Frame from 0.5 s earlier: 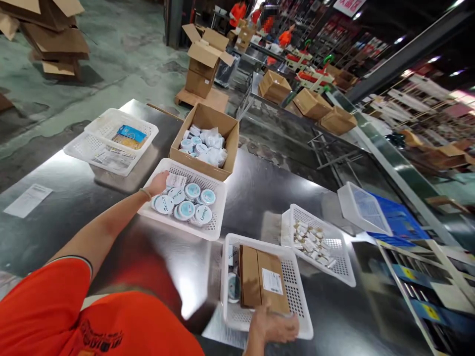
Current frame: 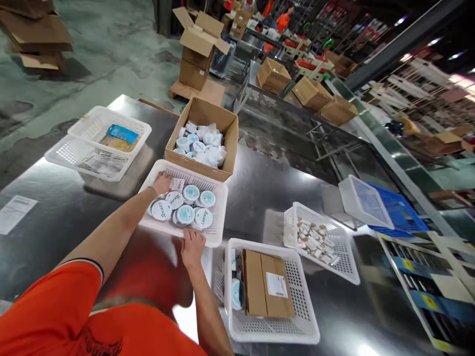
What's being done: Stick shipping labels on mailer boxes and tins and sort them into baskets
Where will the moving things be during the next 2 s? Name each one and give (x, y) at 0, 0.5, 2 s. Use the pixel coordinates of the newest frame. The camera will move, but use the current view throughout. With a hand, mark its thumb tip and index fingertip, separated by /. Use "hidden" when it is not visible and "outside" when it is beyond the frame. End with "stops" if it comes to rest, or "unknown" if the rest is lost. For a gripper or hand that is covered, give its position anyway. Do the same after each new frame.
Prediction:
white basket of round tins: (184, 202) (183, 207) outside
right hand: (182, 238)/(180, 234) (196, 241)/(191, 239) unknown

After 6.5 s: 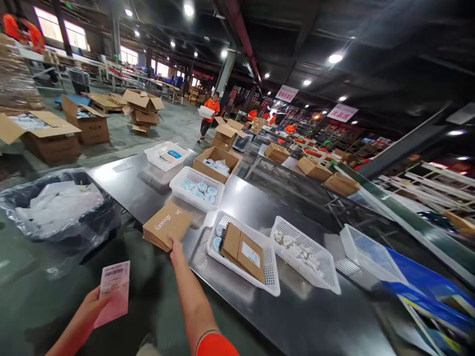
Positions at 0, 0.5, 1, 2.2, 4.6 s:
white basket with flat boxes and tins: (243, 252) (242, 242) (214, 230) (221, 237) (221, 237)
strip of shipping labels: (114, 292) (137, 233) (155, 204) (140, 186) hidden
white basket with blue packet: (167, 154) (167, 154) (167, 154) (167, 148) (179, 152)
left hand: (123, 288)/(117, 286) (140, 237)/(137, 235) (156, 206)/(158, 207) (141, 184)/(141, 187) (126, 174)/(122, 171)

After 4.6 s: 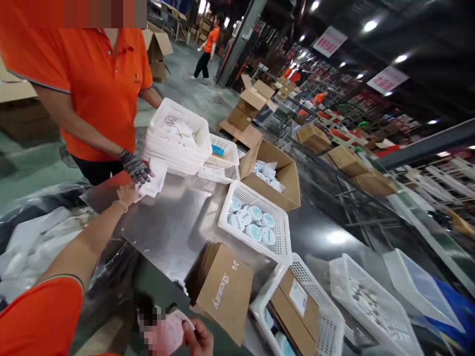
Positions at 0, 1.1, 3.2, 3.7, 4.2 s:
strip of shipping labels: hidden (202, 302) (207, 348) hidden hidden
flat brown mailer box: hidden hidden (236, 301) (236, 301) (225, 288)
small stack of white labels: (145, 188) (156, 239) stops
white shipping label: hidden hidden hidden (231, 287) (215, 281)
left hand: (141, 193)/(134, 186) (197, 305)/(192, 297) outside unknown

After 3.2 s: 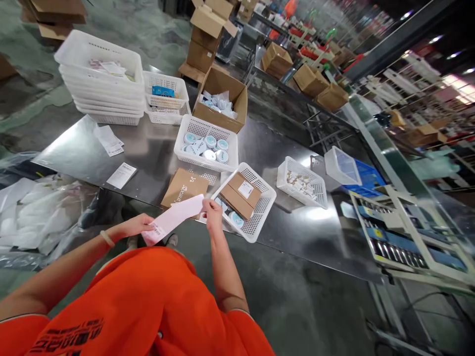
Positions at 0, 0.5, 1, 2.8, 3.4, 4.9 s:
strip of shipping labels: (171, 220) hidden hidden (156, 204) (160, 227) (151, 207)
flat brown mailer box: (186, 189) (186, 189) (186, 193) (199, 145) stops
white shipping label: hidden (194, 194) (186, 198) (193, 143) stops
right hand: (202, 198)/(199, 206) (191, 204)/(188, 200) (178, 207)/(176, 202) (164, 211)/(167, 207) (163, 222)/(165, 220) unknown

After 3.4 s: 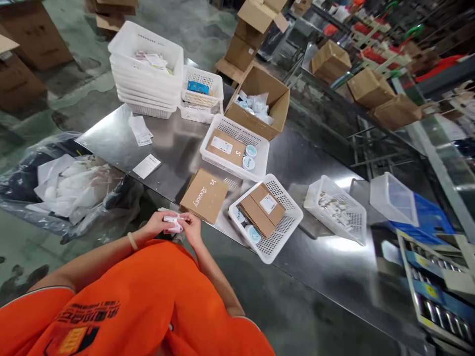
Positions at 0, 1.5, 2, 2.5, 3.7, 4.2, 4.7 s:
strip of shipping labels: (174, 223) (168, 200) (171, 200) (162, 194) (143, 183) (164, 191) (144, 206)
flat brown mailer box: (205, 195) hidden hidden (231, 148) stops
left hand: (176, 227)/(176, 217) (176, 209)/(178, 206) (174, 206)/(179, 202) (162, 212)/(166, 200) unknown

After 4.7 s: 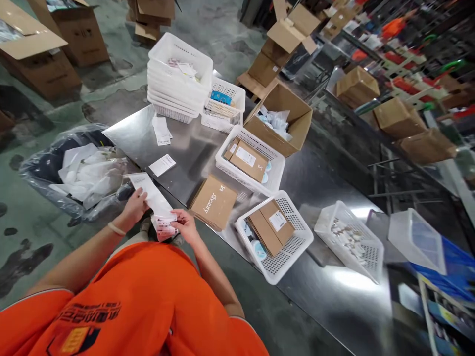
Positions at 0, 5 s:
strip of shipping labels: (156, 203) (177, 215)
left hand: (153, 191)/(148, 186) (185, 216)/(185, 213)
right hand: (168, 224)/(170, 214) (223, 208)/(229, 203)

